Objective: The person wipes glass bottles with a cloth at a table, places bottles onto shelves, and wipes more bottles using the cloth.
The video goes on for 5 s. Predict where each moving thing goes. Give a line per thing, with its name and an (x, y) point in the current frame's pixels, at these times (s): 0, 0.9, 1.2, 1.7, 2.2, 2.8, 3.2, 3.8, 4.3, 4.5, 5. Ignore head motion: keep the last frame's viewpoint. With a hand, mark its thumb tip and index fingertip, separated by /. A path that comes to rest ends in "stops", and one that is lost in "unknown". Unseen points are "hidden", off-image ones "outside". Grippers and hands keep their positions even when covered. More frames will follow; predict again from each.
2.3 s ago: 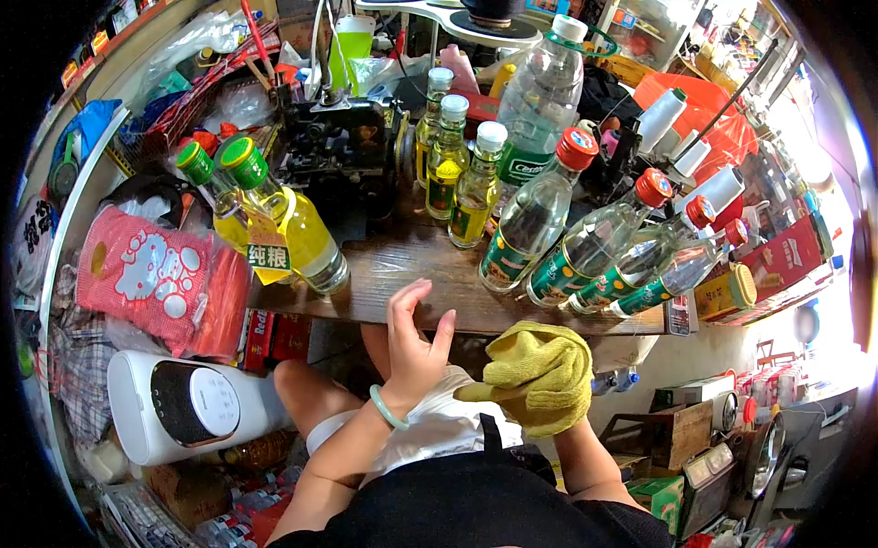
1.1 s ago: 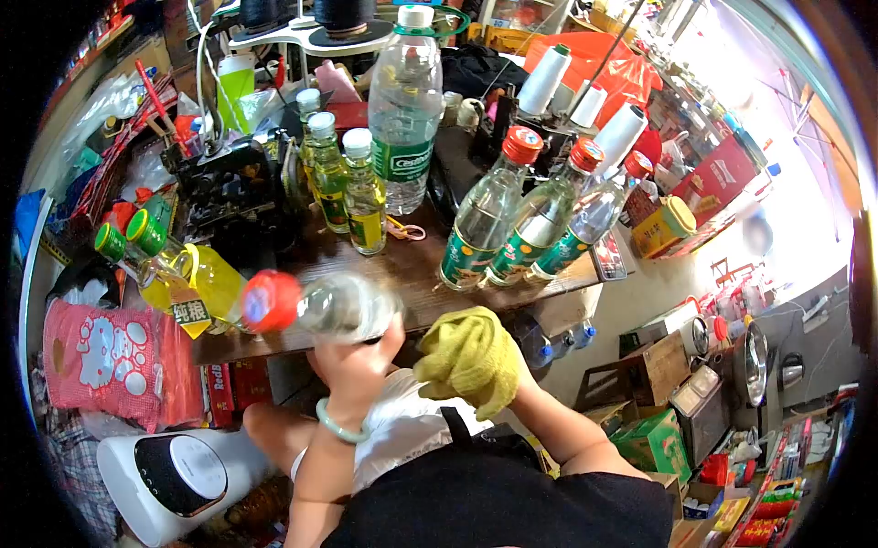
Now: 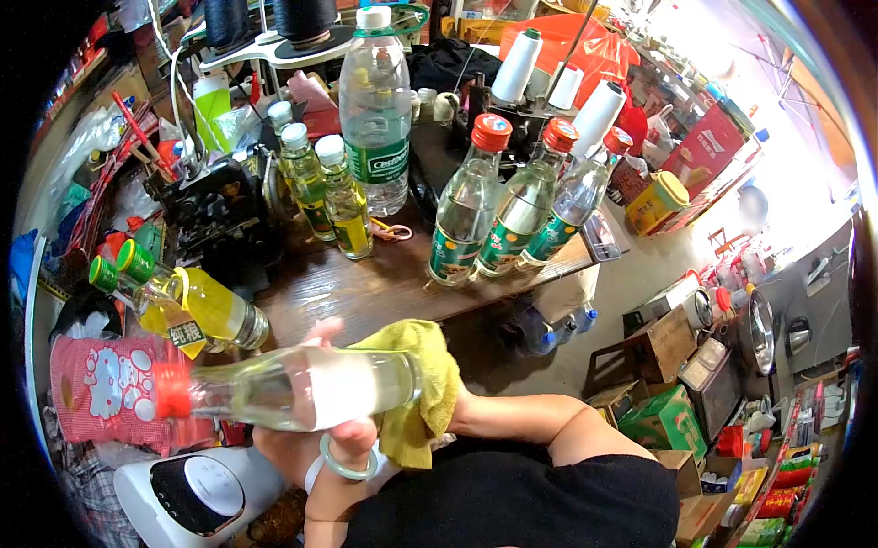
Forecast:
yellow cloth: (418, 390) (406, 347) (420, 321) (437, 353) (409, 363) (498, 321) (506, 162) (475, 223) (492, 276) (443, 357) (475, 345)
red-capped glass bottle with green label: (302, 388) (370, 317) (413, 334) (391, 361) (330, 336) (278, 273) (269, 262) stops
red-capped glass bottle with green label: (465, 210) (465, 210) (465, 210) (465, 210) (465, 210) (465, 210) (465, 210) (445, 254) (438, 308) (425, 290) (462, 338)
left hand: (349, 430)/(311, 334) (382, 372)/(371, 330) (425, 386)/(401, 343) (376, 420)/(367, 342) (378, 375)/(283, 336) (307, 286)/(245, 282) (309, 275)/(237, 280) (426, 329)/(370, 308) (454, 374)/(393, 315) (412, 435)/(377, 320) (450, 452)/(406, 351)
right hand: (417, 341)/(373, 354) (369, 380)/(366, 346) (396, 340)/(397, 293) (382, 384)/(380, 326) (397, 332)/(375, 326) (468, 327)/(466, 299) (473, 175)/(494, 123) (441, 241)/(459, 186) (485, 267)/(458, 209) (396, 356)/(390, 297) (441, 389)/(411, 335)

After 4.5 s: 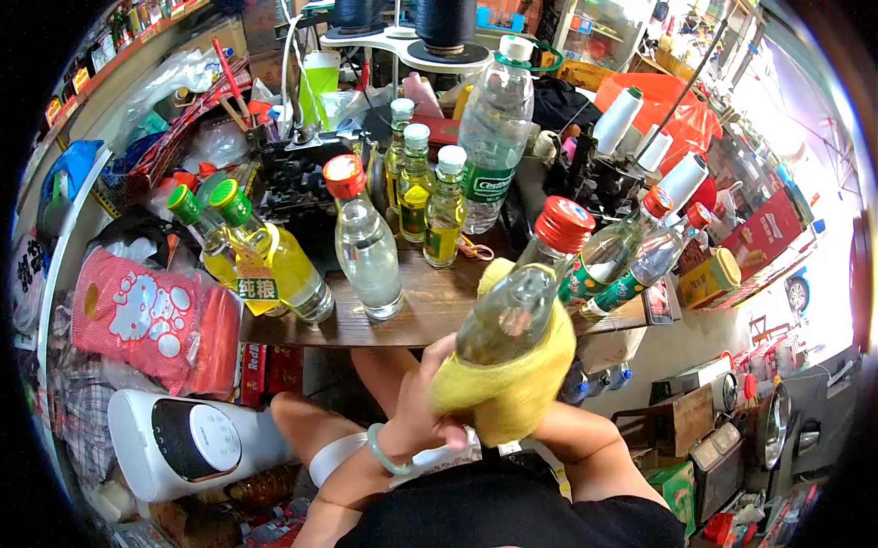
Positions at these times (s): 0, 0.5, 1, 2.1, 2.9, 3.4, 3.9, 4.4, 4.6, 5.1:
yellow cloth: (514, 377) (547, 372) (494, 393) (546, 354) (498, 232) (426, 191) (431, 262) (604, 330) (660, 274) (630, 311)
red-capped glass bottle with green label: (366, 249) (366, 249) (366, 249) (366, 249) (366, 249) (350, 217) (356, 222) stops
red-capped glass bottle with green label: (510, 312) (533, 364) (399, 319) (511, 371) (457, 286) (420, 238) (417, 218) (422, 232) stops
red-capped glass bottle with green label: (606, 255) (606, 255) (606, 255) (606, 255) (606, 255) (606, 255) (606, 255) (606, 255) (606, 255) (601, 294)
left hand: (470, 441)/(458, 329) (490, 467)/(473, 365) (456, 436)/(421, 339) (493, 435)/(489, 372) (391, 314)/(337, 294) (387, 286)/(336, 253) (400, 311)/(377, 286) (412, 321)/(397, 304) (434, 331)/(426, 312) (503, 369)/(482, 325)
right hand: (473, 366)/(479, 311) (510, 405)/(491, 350) (432, 397)/(439, 348) (519, 369)/(520, 319) (477, 221)/(490, 184) (395, 174)/(409, 144) (399, 271)/(399, 241) (563, 327)/(574, 296) (647, 245)/(655, 226) (653, 290)/(669, 262)

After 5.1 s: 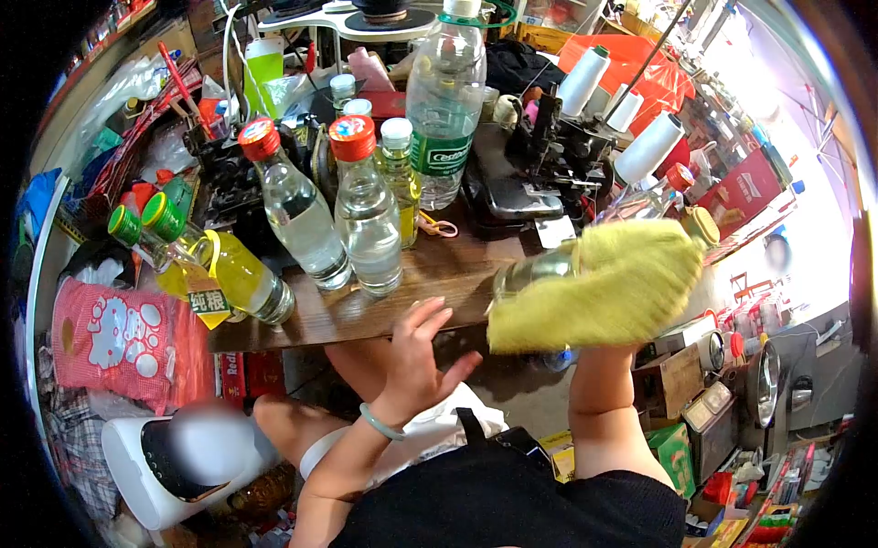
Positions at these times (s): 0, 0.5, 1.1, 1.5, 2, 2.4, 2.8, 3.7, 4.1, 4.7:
yellow cloth: (610, 285) (551, 333) (556, 328) (463, 392) (481, 365) (473, 387) (481, 346) (683, 193) (653, 209) (659, 281)
red-capped glass bottle with green label: (576, 267) (516, 320) (519, 324) (444, 288) (371, 360) (371, 435) (388, 396) (450, 208) (454, 228) (454, 228)
red-capped glass bottle with green label: (642, 205) (642, 205) (642, 205) (642, 205) (642, 205) (642, 205) (642, 205) (621, 237) (618, 238) (591, 297)
left hand: (476, 355)/(447, 311) (482, 398)/(445, 338) (497, 434)/(461, 363) (448, 444)/(404, 343) (393, 481)/(309, 326) (357, 497)/(326, 434) (408, 443)/(374, 384) (495, 200)/(440, 158) (502, 271)/(459, 254) (523, 386)/(505, 329)
right hand: (635, 262)/(651, 229) (550, 315)/(518, 265) (557, 279)/(513, 264) (414, 410)/(409, 376) (425, 411)/(423, 354) (425, 390)/(418, 340) (472, 318)/(451, 304) (703, 176)/(692, 158) (642, 184)/(664, 168) (686, 261)/(663, 242)

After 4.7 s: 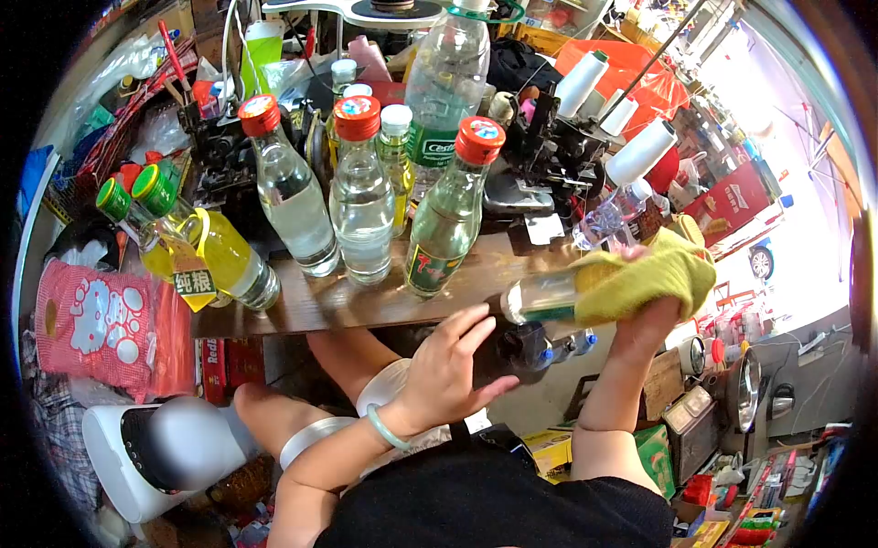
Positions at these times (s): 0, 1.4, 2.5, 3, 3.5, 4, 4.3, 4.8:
yellow cloth: (648, 279) (616, 333) (499, 398) (520, 398) (527, 377) (479, 430) (498, 423) (441, 409)
red-capped glass bottle with green label: (583, 290) (562, 376) (519, 334) (515, 346) (500, 351) (507, 347) (463, 358) (330, 430)
left hand: (511, 379)/(495, 320) (452, 441)/(484, 418) (416, 413)/(462, 386) (454, 444)/(452, 380) (459, 443)/(441, 380) (447, 430)/(428, 369) (400, 448)/(366, 350) (376, 459)/(340, 389)
right hand: (675, 262)/(653, 242) (668, 296)/(633, 285) (486, 350)/(453, 340) (509, 338)/(471, 320) (520, 356)/(495, 304) (455, 396)/(434, 362) (467, 401)/(440, 361) (430, 439)/(390, 385)

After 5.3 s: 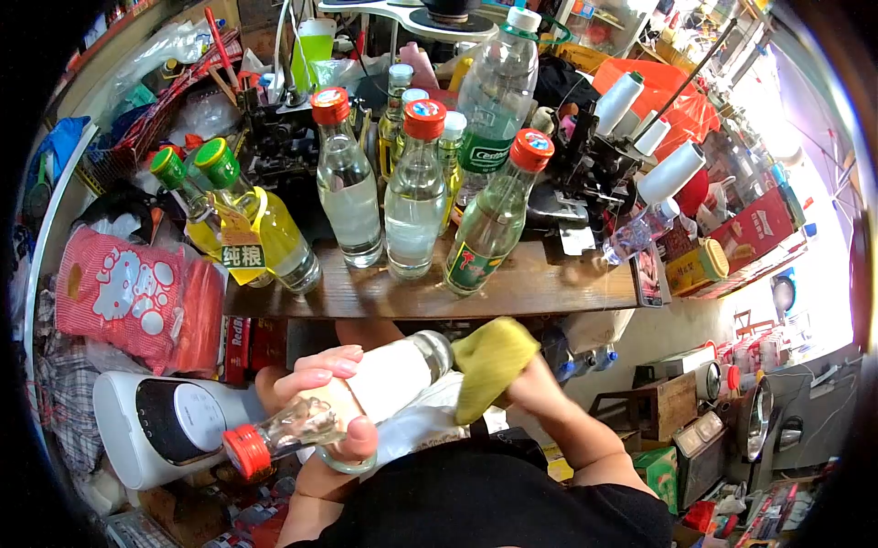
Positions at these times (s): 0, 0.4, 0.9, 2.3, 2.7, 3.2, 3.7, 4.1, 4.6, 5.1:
yellow cloth: (491, 363) (540, 278) (529, 286) stops
red-capped glass bottle with green label: (492, 222) (492, 222) (492, 222) hidden hidden hidden hidden (43, 346) hidden (103, 336)
red-capped glass bottle with green label: (350, 401) (320, 409) (272, 418) (108, 373) hidden hidden hidden hidden hidden hidden
left hand: (372, 431)/(317, 370) (350, 423)/(302, 382) (296, 429)/(262, 392) (116, 357)/(99, 351) unknown
right hand: (479, 367)/(473, 341) (539, 285)/(548, 278) (545, 265)/(567, 272) (144, 333)/(143, 320) (43, 303)/(42, 287) unknown

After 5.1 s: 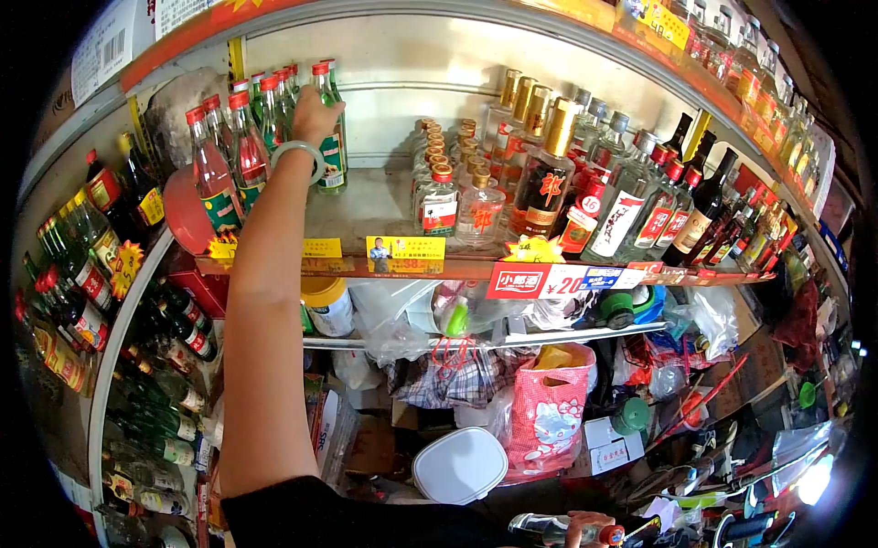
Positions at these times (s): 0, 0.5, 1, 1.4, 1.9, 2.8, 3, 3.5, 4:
red-capped glass bottle with green label: (562, 529) (558, 522) (569, 467) (373, 215) (341, 143) (329, 155) (329, 155) hidden hidden
left hand: (345, 103)/(315, 90) (452, 175)/(425, 119) (544, 472)/(540, 403) (418, 213)/(379, 164) (366, 137)/(328, 112) (344, 155)/(311, 128) (340, 153)/(306, 122) (361, 159)/(342, 131) (464, 348)/(443, 338)
right hand: (580, 532)/(586, 516) (582, 515)/(588, 508) (553, 453)/(584, 413) (552, 487)/(579, 452) (586, 509)/(604, 490) (583, 506)/(595, 490) (583, 510)/(595, 495) (575, 542)/(575, 535) outside

